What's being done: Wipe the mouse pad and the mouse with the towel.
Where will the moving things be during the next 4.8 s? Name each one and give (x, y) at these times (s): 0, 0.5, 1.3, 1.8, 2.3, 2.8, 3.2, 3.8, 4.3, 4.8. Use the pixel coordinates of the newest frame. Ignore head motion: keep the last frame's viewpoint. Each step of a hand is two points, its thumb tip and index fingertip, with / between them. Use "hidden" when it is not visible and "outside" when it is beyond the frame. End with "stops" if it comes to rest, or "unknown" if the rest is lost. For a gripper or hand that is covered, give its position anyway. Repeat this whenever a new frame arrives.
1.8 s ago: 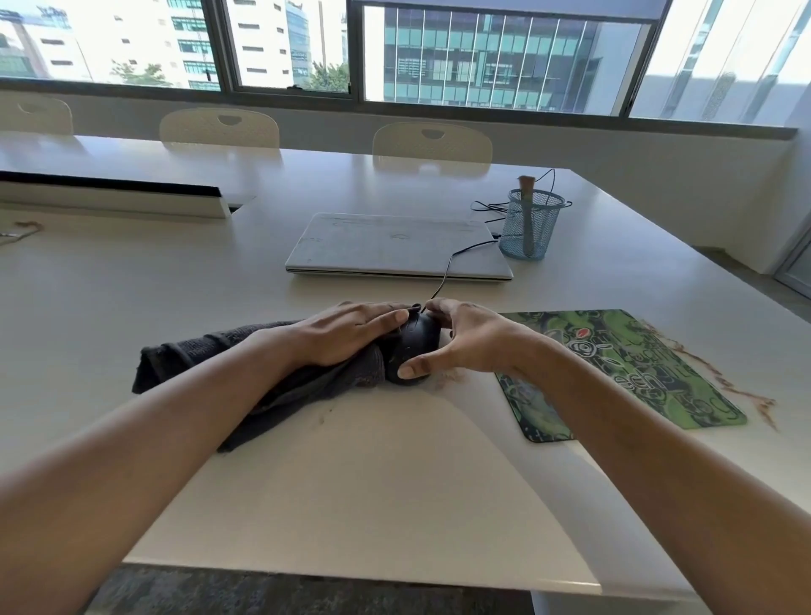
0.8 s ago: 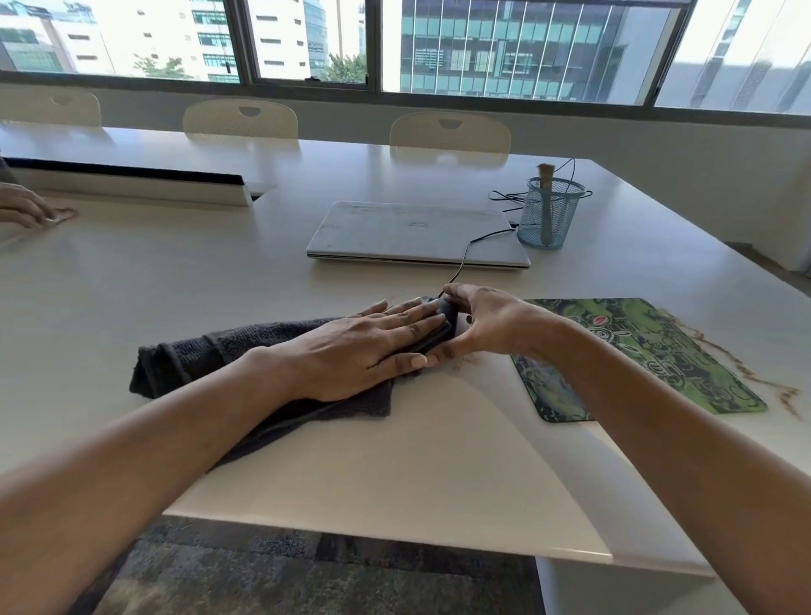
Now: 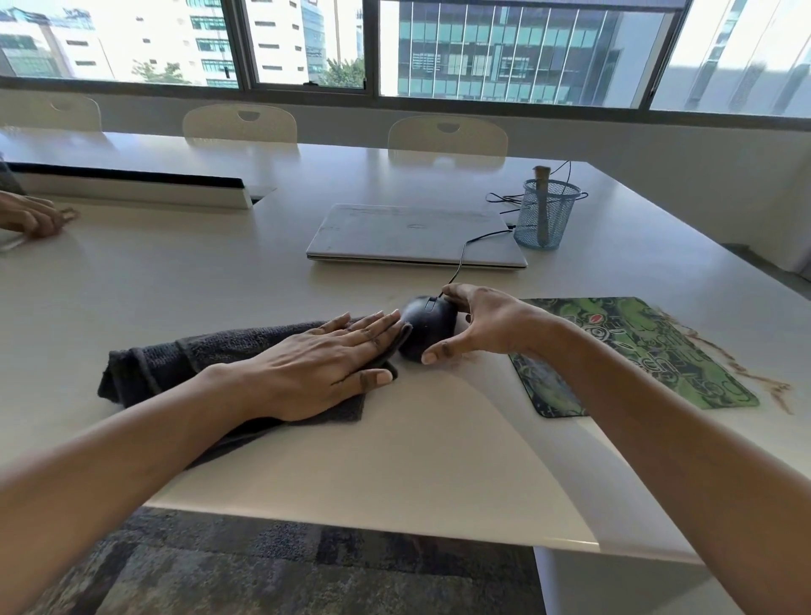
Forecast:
dark gray towel: (234, 350) (254, 339) (246, 337) (245, 339) (253, 340) (329, 366) (322, 369) (282, 429) (319, 406) (291, 426)
left hand: (389, 373)/(413, 315) (419, 376)/(440, 311) (438, 353)/(447, 293) (383, 391)/(415, 325) (407, 390)/(434, 322) (441, 295)/(446, 301) (442, 295)/(442, 302) (432, 394)/(435, 306) (466, 351)/(468, 289) (404, 366)/(429, 325)
right hand: (418, 359)/(432, 300) (421, 360)/(430, 313) (422, 355)/(429, 300) (424, 365)/(433, 299) (425, 368)/(432, 298) (424, 366)/(430, 295) (423, 368)/(430, 299) (423, 370)/(431, 299) (435, 347)/(437, 293) (425, 369)/(436, 296)

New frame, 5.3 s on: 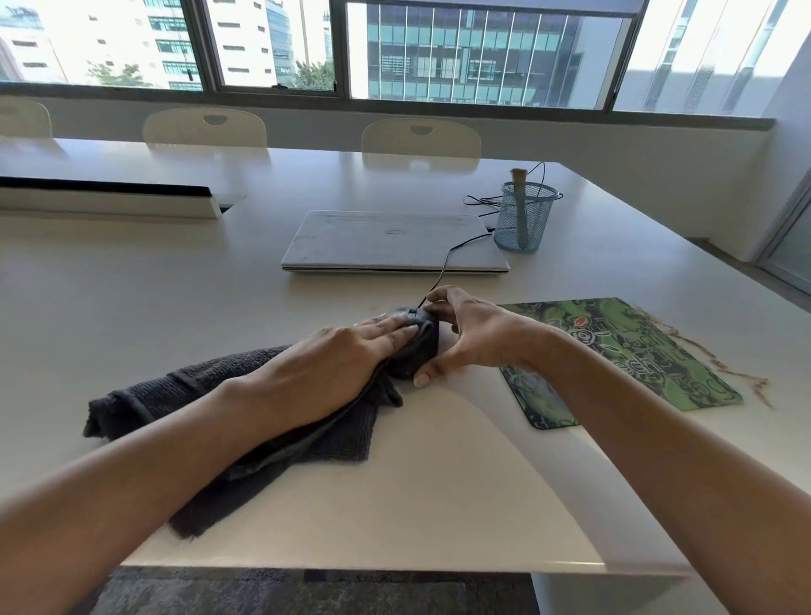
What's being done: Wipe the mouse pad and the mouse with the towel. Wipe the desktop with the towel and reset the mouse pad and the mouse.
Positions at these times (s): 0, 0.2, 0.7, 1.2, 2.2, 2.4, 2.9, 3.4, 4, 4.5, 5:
dark gray towel: (291, 441) (288, 414) (294, 400) (246, 434) (217, 364) (195, 374) (231, 356) (547, 293) (507, 360) (450, 334) (515, 352)
black wired mouse: (417, 339) (410, 341) (405, 342) (375, 351) (322, 370) (322, 370) (322, 370) (403, 353) (345, 281) (341, 263) (363, 311)
left hand: (389, 345)/(423, 313) (382, 321)/(408, 314) (374, 319)/(411, 308) (372, 393)/(349, 318) (171, 308)/(199, 296) (122, 386)/(194, 353) (167, 254)/(184, 246) (441, 369)/(418, 278) (381, 270)/(334, 226) (367, 258)/(326, 213) (389, 307)/(350, 259)
right hand: (413, 383)/(418, 305) (412, 385)/(419, 305) (413, 384)/(420, 307) (394, 373)/(399, 272) (236, 302)/(231, 288) (143, 409)/(216, 391) (239, 359)/(241, 339) (507, 261)/(518, 273) (466, 320)/(443, 303) (402, 296)/(393, 287) (477, 306)/(446, 302)

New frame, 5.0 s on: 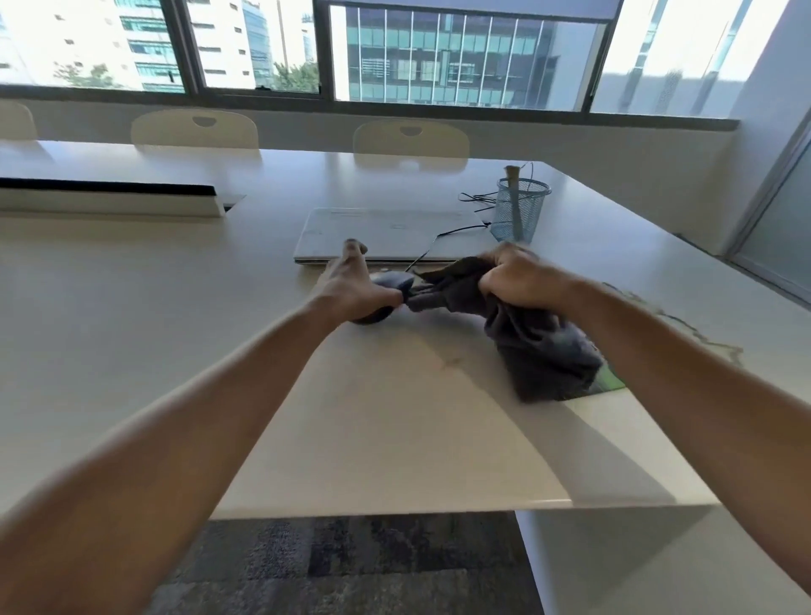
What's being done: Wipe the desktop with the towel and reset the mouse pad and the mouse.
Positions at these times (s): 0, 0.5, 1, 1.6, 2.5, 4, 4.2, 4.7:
dark gray towel: (522, 330) (535, 366) (510, 424) outside outside (701, 291) (688, 299) (634, 303)
black wired mouse: (383, 295) (399, 314) stops
green Logitech mouse pad: (606, 373) (606, 373) (606, 373) (606, 373) (612, 344) (620, 342) (617, 342) (616, 354)
left hand: (403, 293)/(364, 250) (424, 299)/(378, 267) (384, 286)/(354, 283) (535, 326)/(504, 301) (638, 354)/(563, 314) (648, 347)/(581, 310) (634, 316)/(588, 311) (606, 322)/(566, 304)
right hand: (487, 289)/(457, 287) (498, 323)/(469, 322) (492, 415)/(437, 416) (802, 442)/(768, 471) (801, 295)/outside (700, 250)/(680, 230) (692, 261)/(667, 237) (634, 265)/(612, 238)

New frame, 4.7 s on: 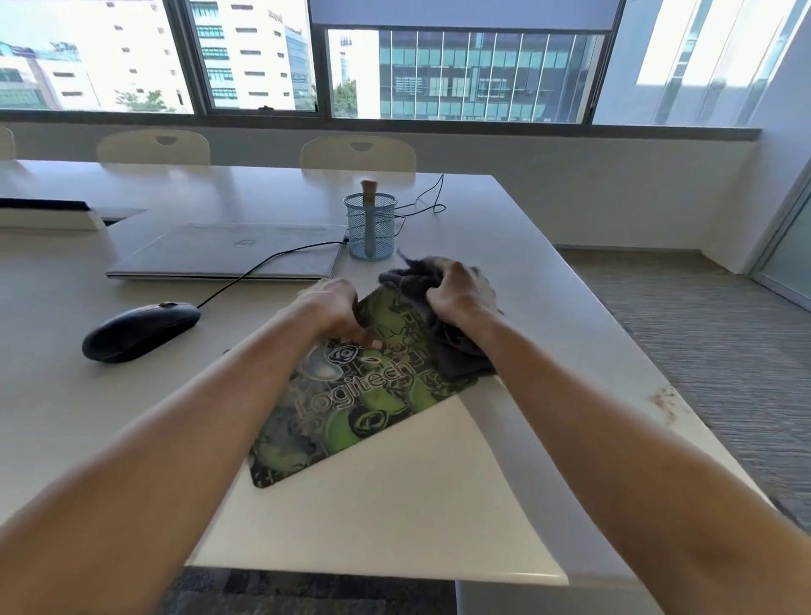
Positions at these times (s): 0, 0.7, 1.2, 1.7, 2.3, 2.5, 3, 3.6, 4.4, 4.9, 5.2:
dark gray towel: (438, 327) (525, 350) (672, 405) (576, 395) (520, 364) (623, 378) (474, 322) (403, 313) (495, 261) (504, 259) (505, 263)
green Logitech mouse pad: (361, 383) (379, 365) (389, 371) stops
left hand: (384, 347)/(355, 326) (449, 327)/(430, 277) (474, 345)/(455, 315) (477, 348)/(459, 315) (429, 334)/(420, 311) (430, 335)/(425, 313) (439, 277)/(443, 286) (382, 260)/(399, 261) (449, 245)/(436, 222) (442, 262)/(441, 254) (389, 275)/(391, 271)
right hand: (432, 286)/(418, 256) (535, 288)/(537, 278) (693, 353)/(693, 344) (589, 340)/(577, 319) (523, 320)/(510, 301) (635, 331)/(632, 319) (461, 267)/(475, 231) (415, 276)/(423, 277) (544, 225)/(552, 208) (470, 266)/(490, 255) (478, 260)/(487, 251)

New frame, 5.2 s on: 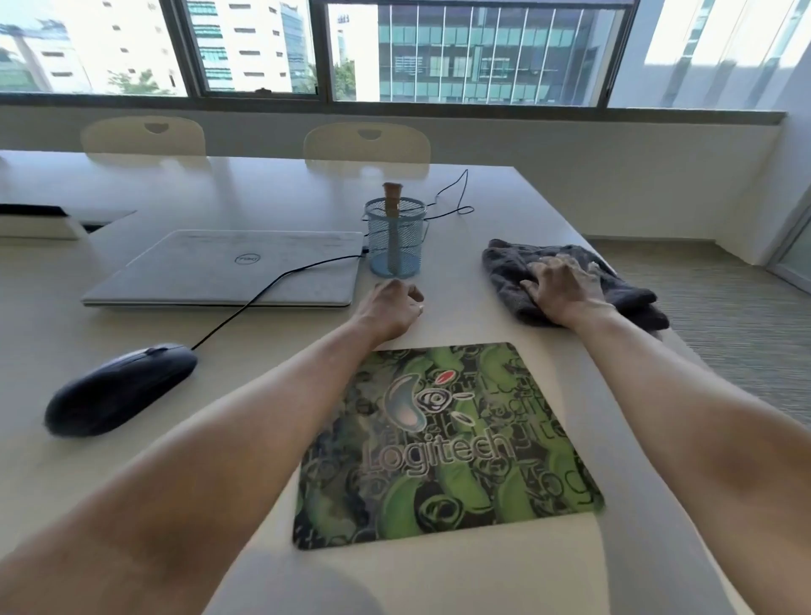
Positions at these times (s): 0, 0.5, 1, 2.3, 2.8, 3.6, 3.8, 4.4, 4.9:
dark gray towel: (558, 285) (547, 273) stops
green Logitech mouse pad: (441, 437) (441, 434) (419, 448) (454, 376) (464, 365) (456, 365) (464, 365) (445, 361) (450, 361)
left hand: (422, 302)/(422, 294) (349, 349)/(333, 346) (345, 404)/(334, 376) (368, 346)/(359, 310) (374, 342)/(368, 317) (388, 336)/(376, 346) (384, 339)/(373, 339) (371, 334)/(363, 329) (237, 294)/(235, 290)
right hand: (523, 279)/(531, 267) (475, 346)/(511, 348) (465, 418)/(540, 419) (518, 306)/(529, 296) (519, 282)/(529, 276) (426, 316)/(449, 305) (515, 320)/(533, 312) (507, 323)/(520, 320) (340, 312)/(341, 319)

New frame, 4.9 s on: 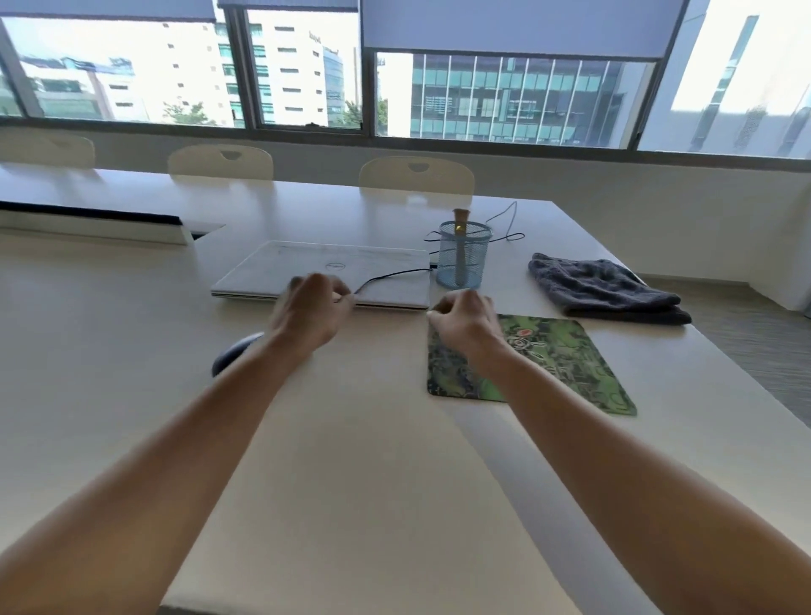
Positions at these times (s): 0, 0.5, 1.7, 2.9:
black wired mouse: (236, 354) (274, 364) (515, 328) hidden
left hand: (354, 288)/(348, 286) (250, 294)/(261, 327) (391, 337)/(378, 319) (387, 328)/(372, 303)
right hand: (430, 310)/(428, 316) (273, 327)/(312, 333) (493, 332)/(542, 322) (487, 309)/(522, 295)

